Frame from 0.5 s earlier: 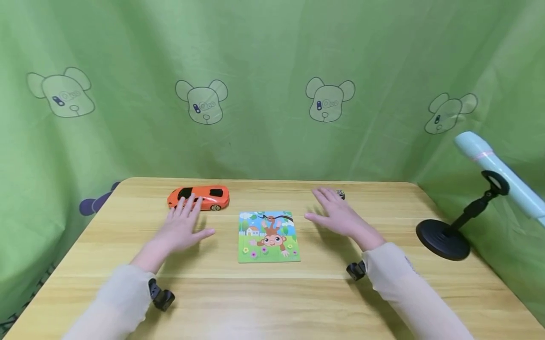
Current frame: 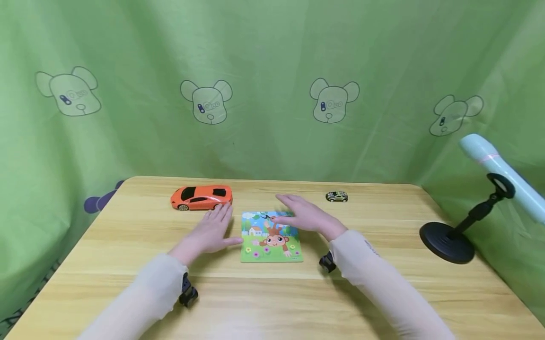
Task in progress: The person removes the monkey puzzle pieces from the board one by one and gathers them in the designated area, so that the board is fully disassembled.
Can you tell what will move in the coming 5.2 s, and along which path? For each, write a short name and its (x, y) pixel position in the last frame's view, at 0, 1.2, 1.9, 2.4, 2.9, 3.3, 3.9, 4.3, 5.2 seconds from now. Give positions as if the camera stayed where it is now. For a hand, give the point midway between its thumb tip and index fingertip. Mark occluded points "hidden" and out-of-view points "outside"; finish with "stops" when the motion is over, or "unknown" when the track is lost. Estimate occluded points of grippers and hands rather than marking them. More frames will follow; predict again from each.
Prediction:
puzzle piece with cloud and treetop: (253, 220) (254, 219) (256, 218) (263, 211) (307, 213) (322, 219) stops
right hand: (289, 206) (263, 224) (265, 217) (278, 205) (323, 205) (337, 211) (336, 211) (330, 208) (283, 218)

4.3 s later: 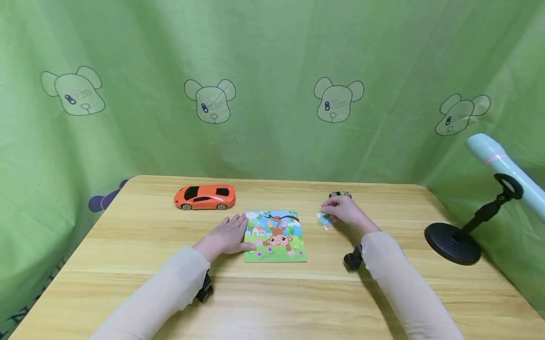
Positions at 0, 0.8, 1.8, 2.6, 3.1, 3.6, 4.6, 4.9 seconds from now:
puzzle piece with branch and monkey tail: (272, 220) (272, 220) (270, 221) (274, 220) (276, 219) (294, 208) (354, 220) (355, 220)
right hand: (334, 208) (286, 218) (278, 222) (286, 213) (290, 213) (314, 203) (371, 212) (371, 214)

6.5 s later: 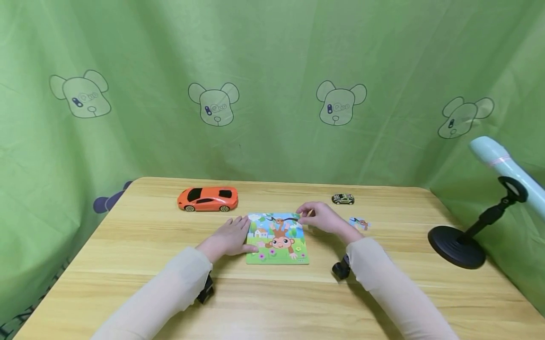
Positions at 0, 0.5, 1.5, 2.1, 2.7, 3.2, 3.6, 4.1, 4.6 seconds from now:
puzzle piece with branch and sky: (291, 222) (291, 222) (292, 222) (291, 221) (292, 215) (329, 206) (371, 215) (385, 225) (386, 225)
right hand: (310, 216) (300, 228) (300, 228) (299, 221) (306, 213) (346, 203) (386, 209) (401, 220) (402, 220)

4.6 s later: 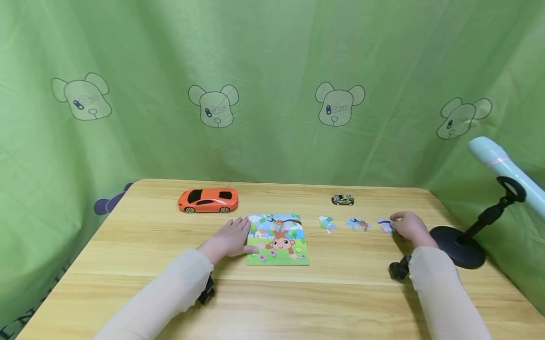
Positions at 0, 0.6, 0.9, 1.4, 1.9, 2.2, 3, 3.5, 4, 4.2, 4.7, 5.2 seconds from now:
puzzle piece with house: (260, 237) (260, 237) (260, 237) (260, 237) (260, 237) (260, 237) (260, 237) (262, 235) (265, 233) (279, 231) (318, 237) (336, 245)
right hand: (402, 220) (390, 207) (364, 202) (310, 216) (280, 233) (276, 234) (277, 236) (280, 230) (285, 226) (297, 224) (335, 228) (350, 236)

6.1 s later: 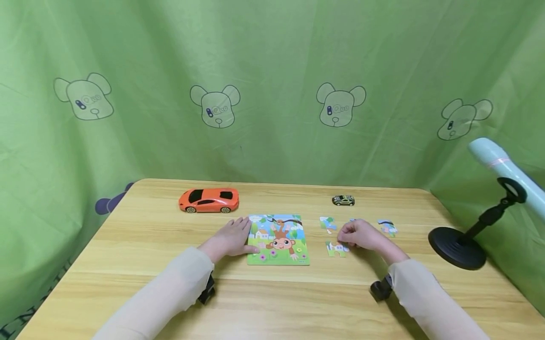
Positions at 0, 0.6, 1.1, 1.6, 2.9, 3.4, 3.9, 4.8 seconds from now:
puzzle piece with monkey face: (277, 238) (277, 238) (277, 238) (277, 238) (279, 236) (283, 233) (304, 228) (366, 246)
right hand: (350, 237) (319, 228) (298, 233) (292, 233) (292, 229) (296, 222) (324, 220) (382, 237)

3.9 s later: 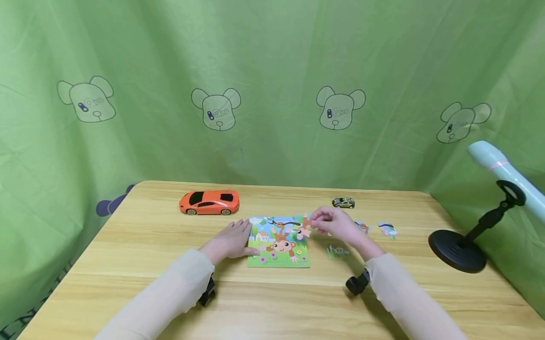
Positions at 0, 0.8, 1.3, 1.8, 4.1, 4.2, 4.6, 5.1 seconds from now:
puzzle piece with monkey face: (304, 230) (366, 248) (369, 252) (370, 253) (369, 248) stops
right hand: (324, 222) (382, 239) (382, 243) (382, 245) (305, 238) (305, 238) (305, 239) (309, 242)

